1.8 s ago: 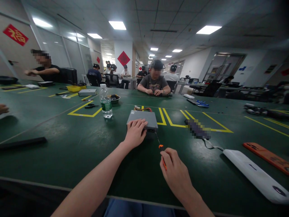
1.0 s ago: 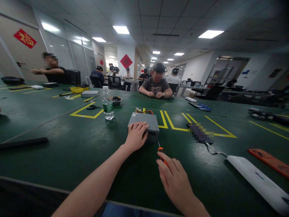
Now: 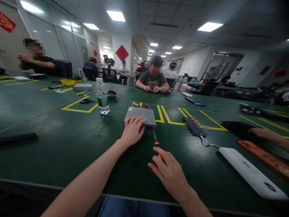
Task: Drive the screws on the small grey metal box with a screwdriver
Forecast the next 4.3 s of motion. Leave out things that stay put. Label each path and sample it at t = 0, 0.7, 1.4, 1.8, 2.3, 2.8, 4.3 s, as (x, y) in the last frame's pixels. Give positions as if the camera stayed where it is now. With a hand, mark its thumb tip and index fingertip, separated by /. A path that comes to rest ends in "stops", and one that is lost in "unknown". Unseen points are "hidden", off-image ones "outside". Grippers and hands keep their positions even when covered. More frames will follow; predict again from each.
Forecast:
right hand: (153, 162)/(152, 160) (160, 161)/(155, 154) (157, 162)/(153, 158) (155, 164)/(155, 158) (157, 169)/(158, 162) (156, 169)/(157, 162) (151, 174)/(150, 160)

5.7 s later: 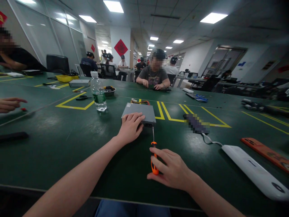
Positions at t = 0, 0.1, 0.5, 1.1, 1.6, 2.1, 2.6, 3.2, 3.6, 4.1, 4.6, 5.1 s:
orange and black screwdriver: (154, 148) (153, 148) (152, 150) (156, 148) (155, 149) (159, 149) (158, 149) (159, 150) (158, 149) (160, 150) (157, 146) (155, 148)
right hand: (150, 176)/(151, 161) (151, 175)/(148, 160) (148, 174)/(147, 160) (153, 166)/(154, 157) (155, 159)/(155, 159) (156, 156)/(159, 159) (158, 153)/(158, 156) (156, 149)/(157, 152) (157, 148)/(159, 145) (160, 156)/(153, 156) (152, 167)/(154, 161) (151, 172)/(153, 162)

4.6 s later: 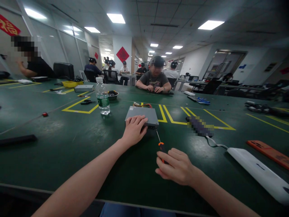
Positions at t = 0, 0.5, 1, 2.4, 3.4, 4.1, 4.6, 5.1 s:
right hand: (157, 169)/(158, 163) (156, 175)/(158, 164) (156, 173)/(157, 164) (156, 173)/(154, 162) (156, 176)/(151, 161) (157, 172)/(157, 164) (161, 173)/(156, 162) (159, 175)/(153, 162)

